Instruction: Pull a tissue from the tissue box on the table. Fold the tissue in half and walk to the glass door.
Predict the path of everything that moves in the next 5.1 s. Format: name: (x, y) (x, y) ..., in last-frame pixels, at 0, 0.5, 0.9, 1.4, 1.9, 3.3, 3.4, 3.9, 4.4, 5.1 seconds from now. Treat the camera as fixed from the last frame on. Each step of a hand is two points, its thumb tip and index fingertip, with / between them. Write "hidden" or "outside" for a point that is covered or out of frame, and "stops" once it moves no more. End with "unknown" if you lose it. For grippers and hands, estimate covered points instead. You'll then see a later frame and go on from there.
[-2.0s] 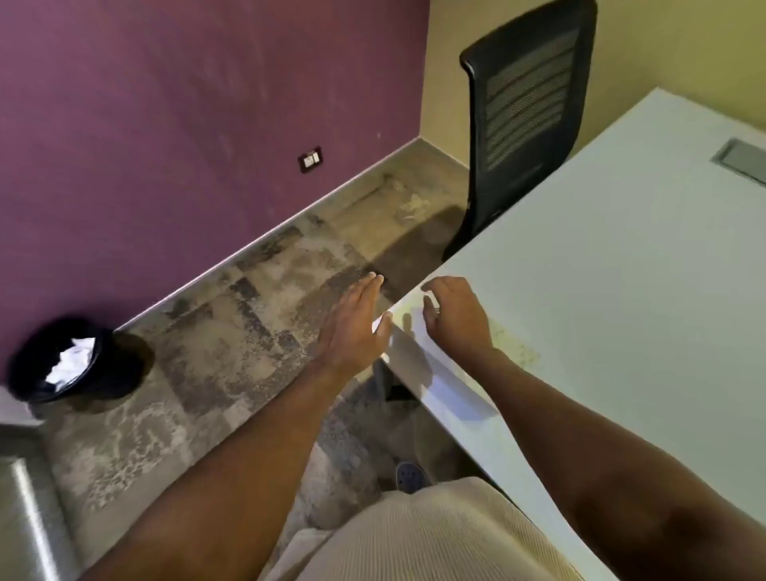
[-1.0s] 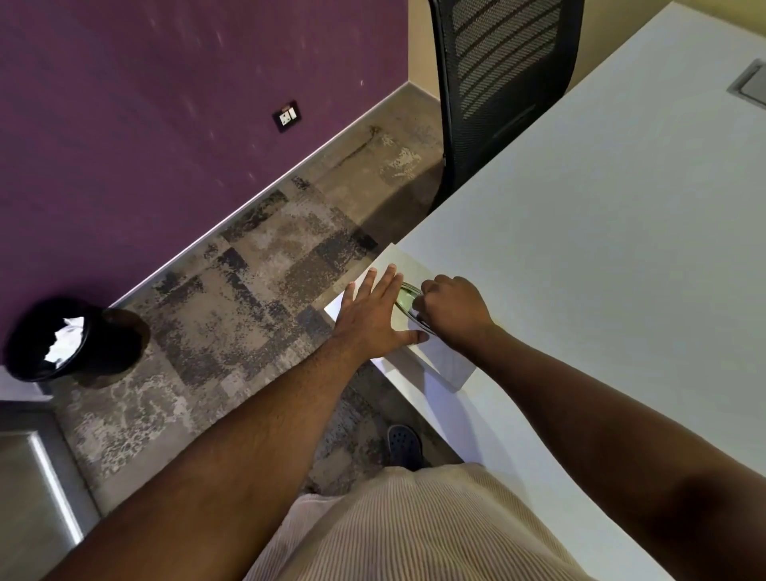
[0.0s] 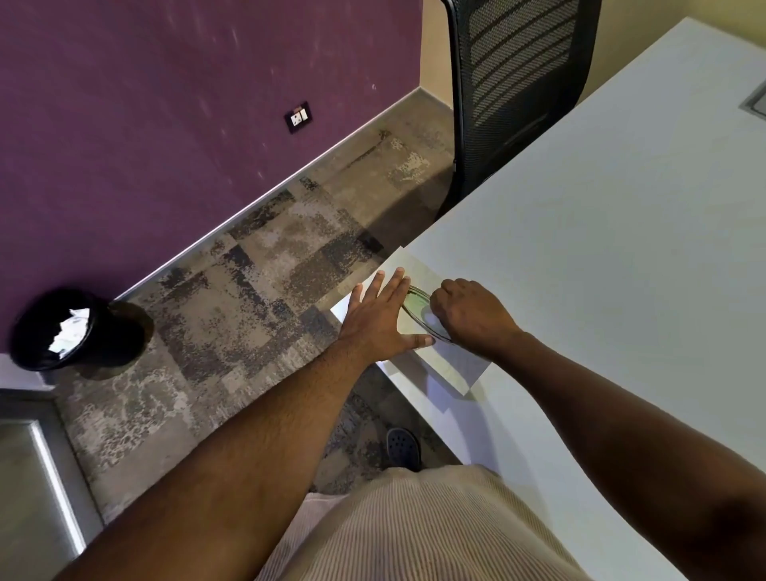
white paper tissue: hidden hidden hidden hidden (436, 311) (284, 301) (250, 305) (32, 402) outside outside
left hand: (431, 334)/(405, 273) (432, 335)/(418, 279) (432, 335)/(408, 276) (431, 336)/(416, 309) (430, 336)/(416, 310) (257, 307)/(255, 312) (213, 313)/(211, 319) outside outside outside
right hand: (436, 318)/(443, 304) (427, 313)/(441, 304) (427, 316)/(443, 311) (432, 313)/(444, 309) (446, 277)/(446, 290) (309, 256)/(300, 260) (275, 266)/(266, 270) (43, 338)/(41, 348) outside outside

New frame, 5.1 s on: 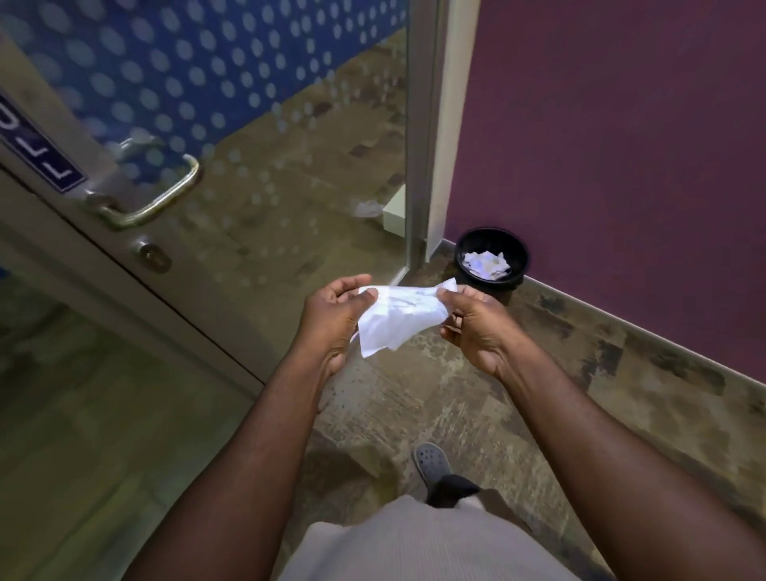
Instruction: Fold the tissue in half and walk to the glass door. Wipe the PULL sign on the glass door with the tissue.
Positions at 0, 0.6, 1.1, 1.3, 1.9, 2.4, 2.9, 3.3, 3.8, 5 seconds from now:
white paper tissue: (401, 314) (361, 243) (302, 266) (275, 270) (211, 289) (182, 288) (143, 221) outside outside outside
left hand: (375, 298)/(371, 283) (331, 237)/(328, 222) (276, 281)/(264, 266) (246, 286)/(241, 278) (169, 295)/(155, 288) (184, 289)/(181, 284) (86, 243)/(82, 224) outside unknown
right hand: (436, 295)/(439, 295) (381, 210)/(383, 214) (320, 250)/(317, 244) (295, 249)/(294, 244) (229, 259)/(231, 261) (191, 283)/(186, 290) (161, 213)/(150, 213) outside outside outside

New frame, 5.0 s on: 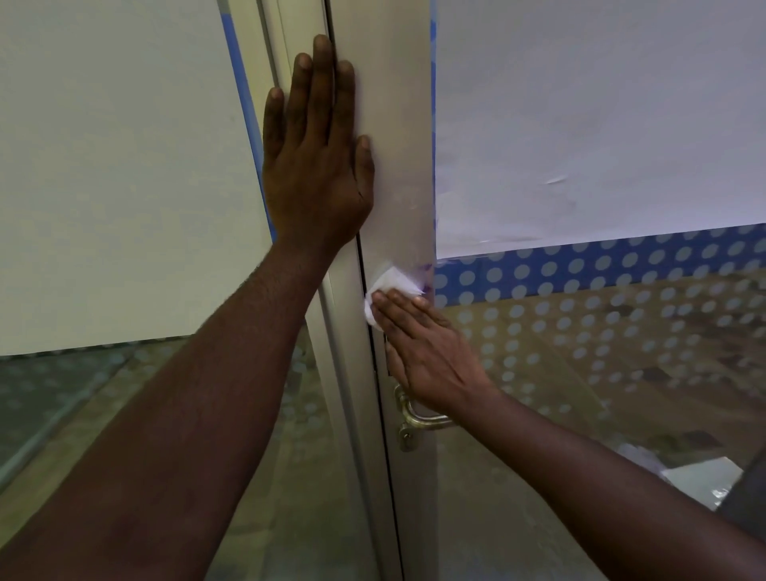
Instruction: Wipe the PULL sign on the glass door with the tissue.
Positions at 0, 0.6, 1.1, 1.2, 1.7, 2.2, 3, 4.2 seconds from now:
white paper tissue: (393, 292) (410, 250) (418, 284) (425, 302) (421, 270) (419, 263) (424, 295) (423, 337)
left hand: (356, 127)/(332, 61) (355, 129)/(326, 64) (356, 129)/(327, 63) (356, 130)/(328, 65) (356, 129)/(325, 63) (359, 131)/(324, 67) (371, 144)/(323, 87) (374, 148)/(320, 93)
right hand: (388, 342)/(379, 299) (402, 293)/(401, 253) (416, 329)/(410, 291) (422, 345)/(416, 307) (415, 312)/(412, 275) (413, 307)/(412, 268) (421, 338)/(416, 301) (437, 378)/(418, 333)

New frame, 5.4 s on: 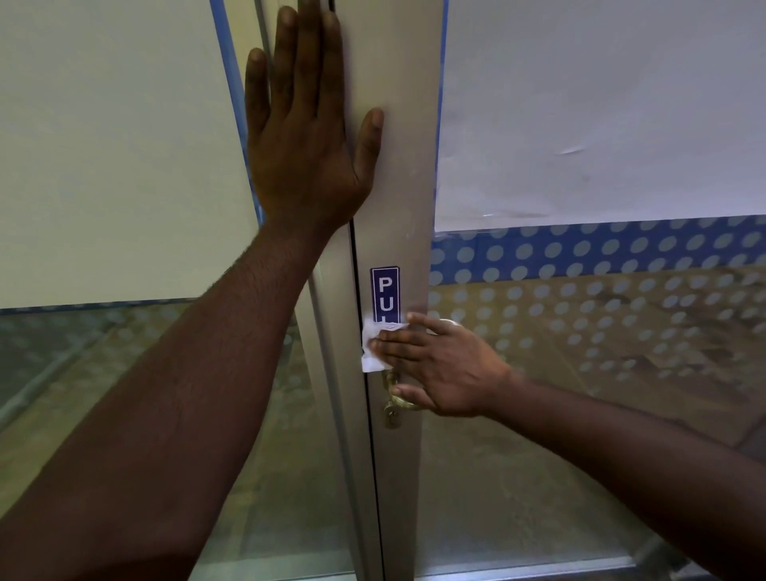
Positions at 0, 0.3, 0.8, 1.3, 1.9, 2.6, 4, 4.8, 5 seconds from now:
white paper tissue: (381, 345) (379, 353) (405, 320) (399, 206) (410, 277) (395, 303) (429, 276) (397, 344) (399, 346)
left hand: (368, 98)/(312, 20) (364, 98)/(310, 17) (368, 98)/(312, 20) (367, 97)/(308, 26) (368, 98)/(309, 28) (371, 101)/(310, 28) (376, 105)/(312, 40) stops
right hand: (390, 384)/(376, 343) (385, 393)/(369, 347) (416, 363)/(399, 320) (402, 247)/(388, 205) (422, 323)/(407, 283) (434, 338)/(391, 303) (454, 305)/(424, 278) (441, 358)/(395, 347) (440, 352)/(404, 348)

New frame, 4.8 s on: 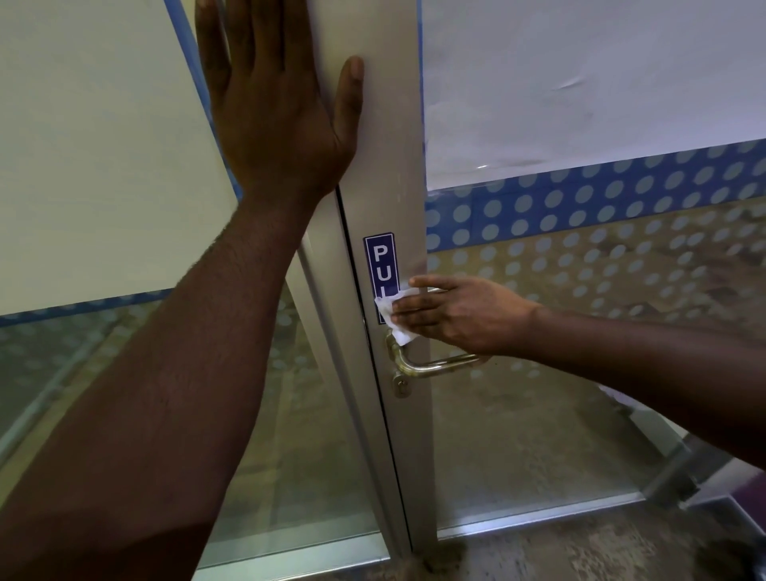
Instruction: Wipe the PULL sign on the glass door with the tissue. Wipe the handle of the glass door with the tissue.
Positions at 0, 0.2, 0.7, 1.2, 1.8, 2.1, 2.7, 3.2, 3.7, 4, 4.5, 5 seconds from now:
white paper tissue: (399, 314) (401, 315) (424, 296) (441, 353) (414, 399) (411, 412) (419, 412) (395, 327) (394, 354) (389, 354) hidden hidden
left hand: (347, 50)/outside (350, 52)/outside (343, 44)/outside (387, 273)/(385, 273) (412, 400)/(415, 402) (404, 413)/(408, 414) (404, 401)/(406, 396) (371, 333)/(377, 320) (385, 366)/(385, 363) (368, 361)/(380, 353) (298, 219)/(305, 212) (306, 96)/(278, 43)
right hand: (445, 323)/(397, 317) (444, 317)/(406, 316) (429, 314)/(418, 302) (460, 330)/(440, 336) (413, 412)/(397, 391) (418, 410)/(407, 411) (417, 410)/(422, 371) (422, 330)/(414, 312) (400, 346)/(408, 336) (393, 344)/(409, 337) (393, 345)/(394, 338) (391, 366)/(386, 348)

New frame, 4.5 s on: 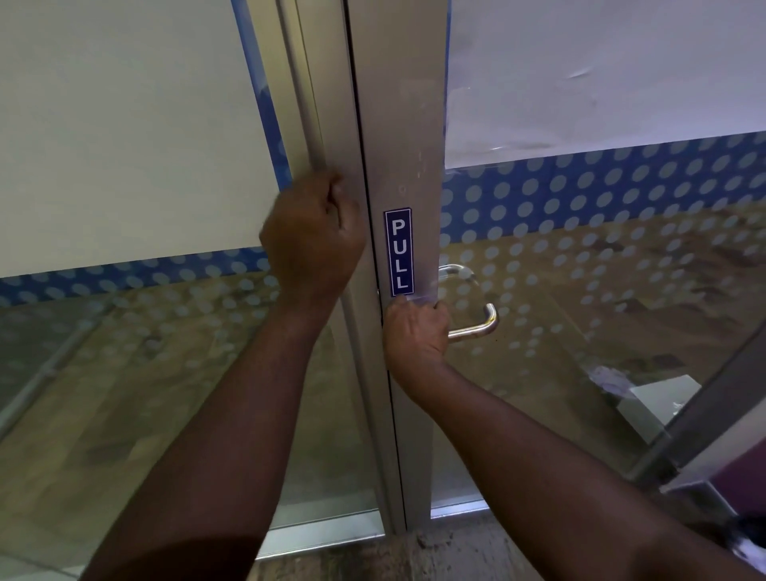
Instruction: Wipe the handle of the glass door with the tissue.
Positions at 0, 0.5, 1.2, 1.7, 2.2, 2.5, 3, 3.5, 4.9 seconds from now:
left hand: (330, 188)/(336, 182) (346, 74)/(323, 25) (362, 20)/outside (347, 14)/outside (349, 8)/outside (354, 10)/outside (360, 11)/outside (377, 54)/outside (380, 58)/outside
right hand: (404, 317)/(404, 311) (402, 336)/(398, 319) (408, 311)/(415, 313) (405, 309)/(405, 309) (399, 303)/(403, 298) (396, 304)/(411, 302) (412, 317)/(410, 318) (406, 319)/(410, 316) (407, 320)/(409, 326)

